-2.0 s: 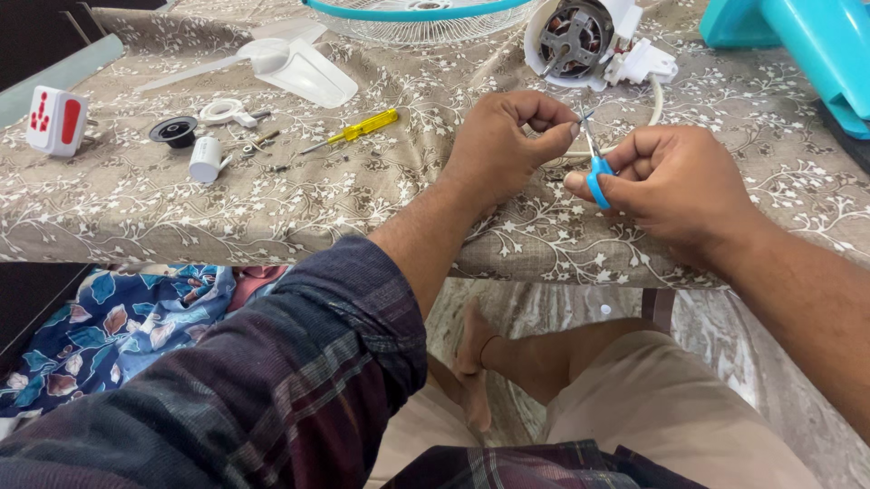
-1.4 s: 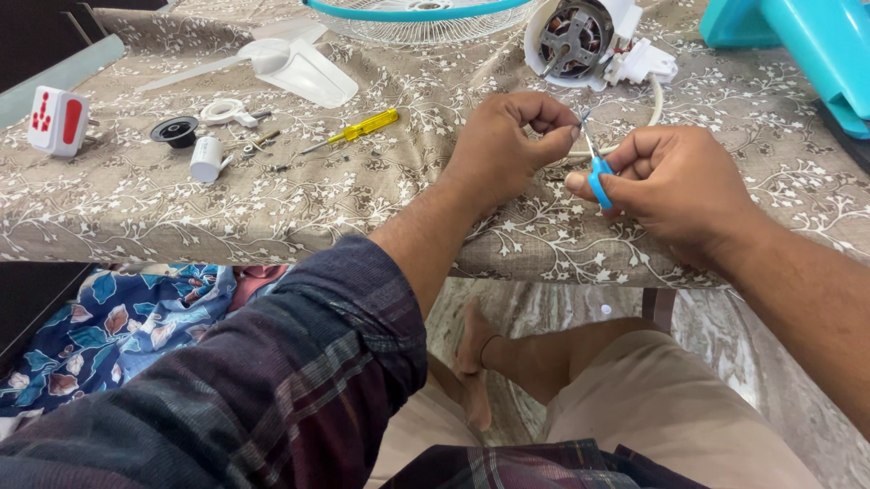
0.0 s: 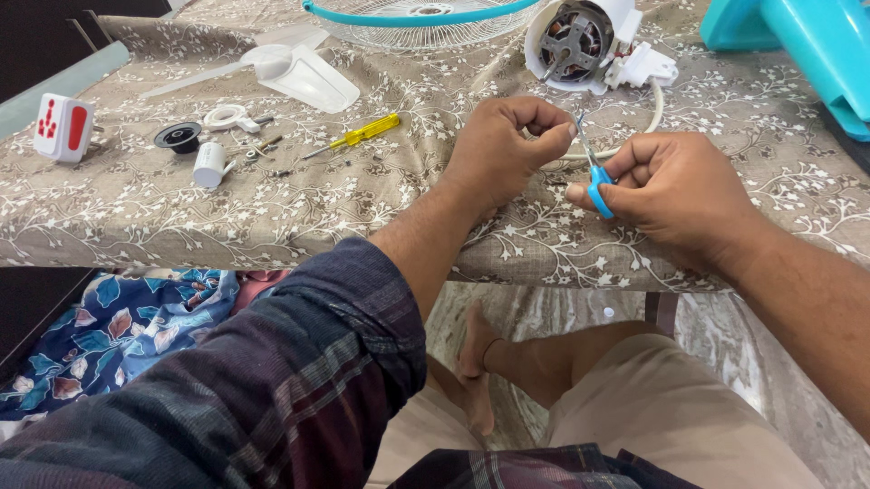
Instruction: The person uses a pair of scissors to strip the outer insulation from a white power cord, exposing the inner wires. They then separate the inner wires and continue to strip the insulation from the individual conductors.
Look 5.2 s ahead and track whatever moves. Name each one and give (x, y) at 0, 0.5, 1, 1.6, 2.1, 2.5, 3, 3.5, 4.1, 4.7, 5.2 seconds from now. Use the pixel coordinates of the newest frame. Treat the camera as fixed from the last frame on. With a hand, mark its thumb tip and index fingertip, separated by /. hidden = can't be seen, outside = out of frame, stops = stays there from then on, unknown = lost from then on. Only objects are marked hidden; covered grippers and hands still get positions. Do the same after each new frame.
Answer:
small blue-handled scissors: (595, 168) (595, 169) (598, 163) (683, 129) (612, 143) (612, 154) (601, 161) (600, 160) (606, 161) (599, 164) (601, 167)
right hand: (576, 196)/(599, 199) (576, 198)/(599, 199) (580, 189)/(594, 186) (753, 66)/(681, 120) (587, 172)/(623, 153) (588, 180)/(622, 174) (591, 188)/(615, 180) (586, 189)/(616, 178) (592, 189)/(618, 179) (583, 194)/(618, 175) (590, 189)/(614, 170)

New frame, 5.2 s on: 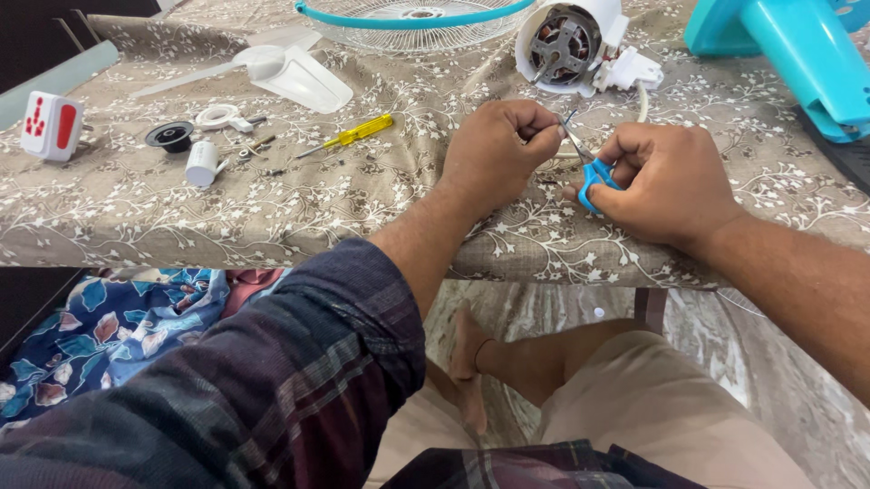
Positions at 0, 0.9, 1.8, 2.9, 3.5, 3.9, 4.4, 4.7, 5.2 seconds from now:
right hand: (579, 187)/(603, 170) (576, 192)/(604, 171) (572, 195)/(609, 174) (584, 190)/(607, 171) (587, 187)/(610, 173) (587, 185)/(607, 172) (576, 186)/(603, 186) (580, 186)/(591, 185) (584, 181)/(594, 184)

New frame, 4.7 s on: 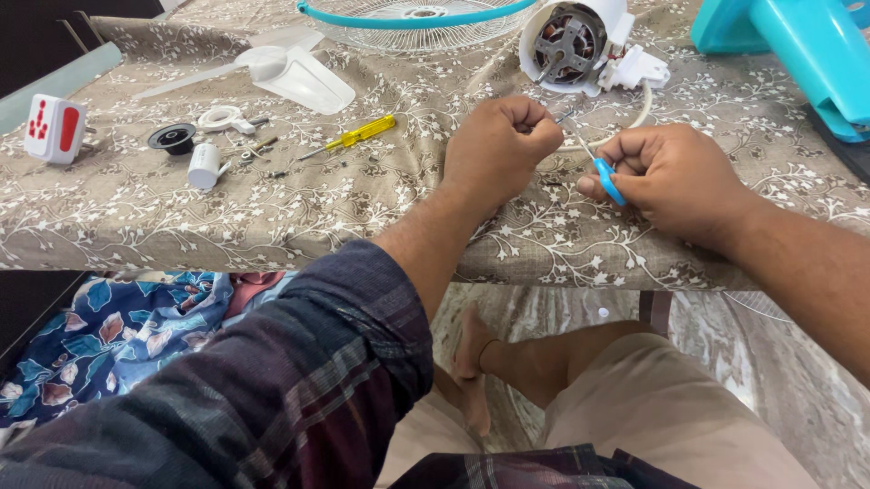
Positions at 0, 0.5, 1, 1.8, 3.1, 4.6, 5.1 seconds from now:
small blue-handled scissors: (600, 164) (603, 161) (616, 149) (597, 161) (614, 151) (618, 177) (614, 177)
left hand: (556, 132)/(547, 137) (556, 128)/(547, 137) (544, 118)/(540, 131) (558, 133)/(548, 147) (553, 130)/(544, 152) (553, 135)/(548, 136) (571, 149)/(561, 150)
right hand: (582, 186)/(594, 185) (587, 181)/(597, 184) (591, 169)/(603, 157) (574, 185)/(599, 203) (588, 169)/(602, 185) (630, 197)/(638, 177) (588, 146)/(587, 127)

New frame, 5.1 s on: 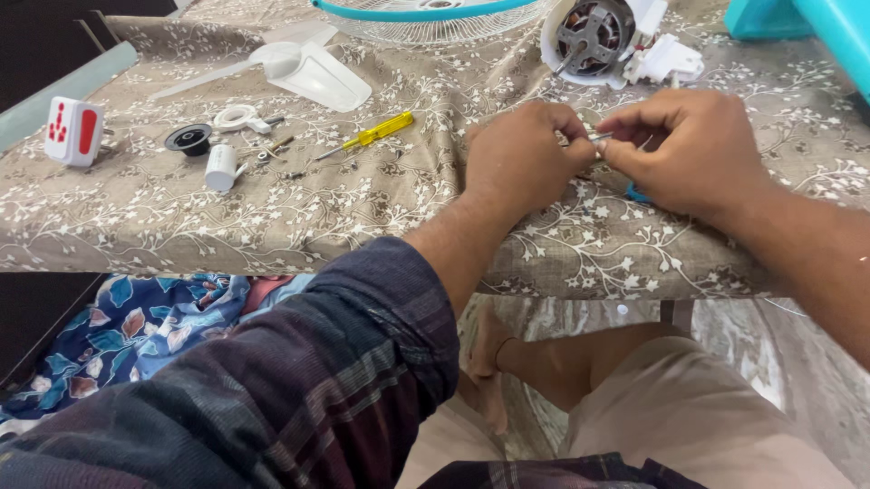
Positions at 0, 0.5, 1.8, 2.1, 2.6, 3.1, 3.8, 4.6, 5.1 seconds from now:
white power cord with colored inner wires: (600, 140) (602, 149) (604, 156) (602, 152) (617, 147) (615, 153) (603, 169) (605, 171) (606, 162)
left hand: (593, 148)/(581, 150) (594, 154)/(584, 152) (597, 157)/(587, 159) (596, 156)/(588, 158) (595, 136)/(586, 139) (572, 133)/(563, 135) (599, 173)/(586, 165) (596, 157)/(589, 155) (599, 162)/(594, 159)
right hand: (611, 146)/(609, 126) (609, 147)/(611, 137) (609, 150)/(613, 145) (608, 146)/(611, 145) (646, 125)/(654, 130) (690, 103)/(695, 96) (609, 164)/(613, 146) (619, 172)/(611, 118) (617, 146)/(623, 160)

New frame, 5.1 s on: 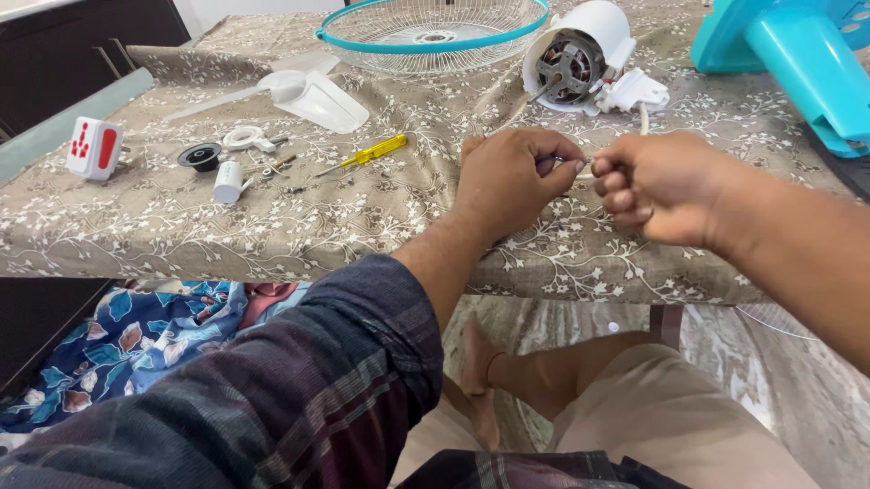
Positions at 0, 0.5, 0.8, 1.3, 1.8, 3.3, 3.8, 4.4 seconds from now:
white power cord with colored inner wires: (586, 170) (586, 178) (590, 179) (578, 167) (589, 179) (579, 169) (556, 171) (513, 169)
left hand: (579, 170)/(575, 167) (571, 170)/(565, 167) (581, 172)/(572, 171) (571, 166)/(564, 166) (578, 174)/(567, 171) (429, 100)/(424, 101) (466, 158)/(450, 143) (472, 142)/(469, 141)
right hand: (597, 155)/(602, 168) (588, 184)/(586, 147) (602, 155)/(621, 176) (583, 178)/(580, 154) (592, 147)/(615, 177) (609, 128)/(623, 168) (564, 184)/(588, 159) (515, 174)/(529, 164)

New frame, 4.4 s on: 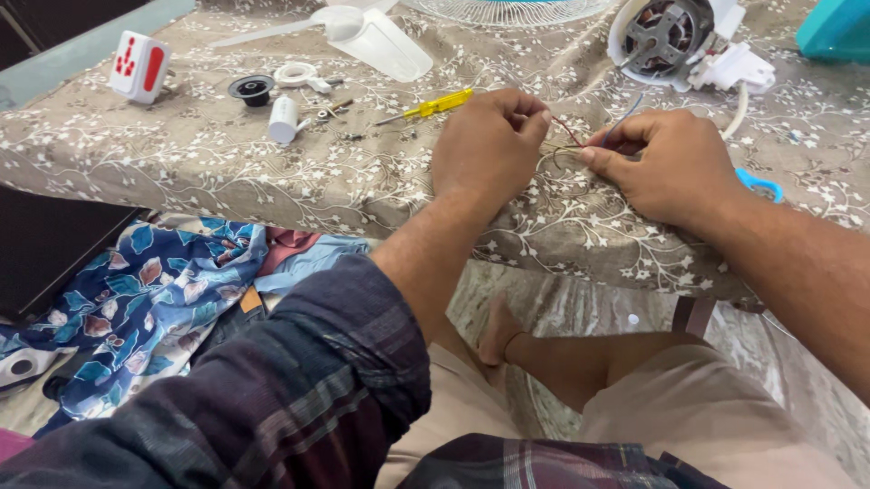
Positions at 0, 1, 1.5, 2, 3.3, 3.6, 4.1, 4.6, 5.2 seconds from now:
white power cord with colored inner wires: (585, 153) (641, 129) (646, 126) (642, 125) (699, 103) (636, 117) (630, 159) (649, 164) (677, 154)
left hand: (545, 117)/(540, 116) (570, 107)/(521, 159) (571, 139)/(557, 135) (539, 113)/(524, 139) (621, 89)/(611, 85) (596, 70)/(613, 56) (599, 68)/(616, 82) (623, 85)/(622, 103) (639, 112)/(628, 118)
right hand: (585, 159)/(600, 149) (635, 117)/(643, 132) (641, 117)/(645, 137) (637, 117)/(641, 137) (676, 90)/(675, 105) (624, 121)/(640, 121) (635, 109)/(614, 121) (658, 139)/(683, 125) (736, 210)/(762, 188)

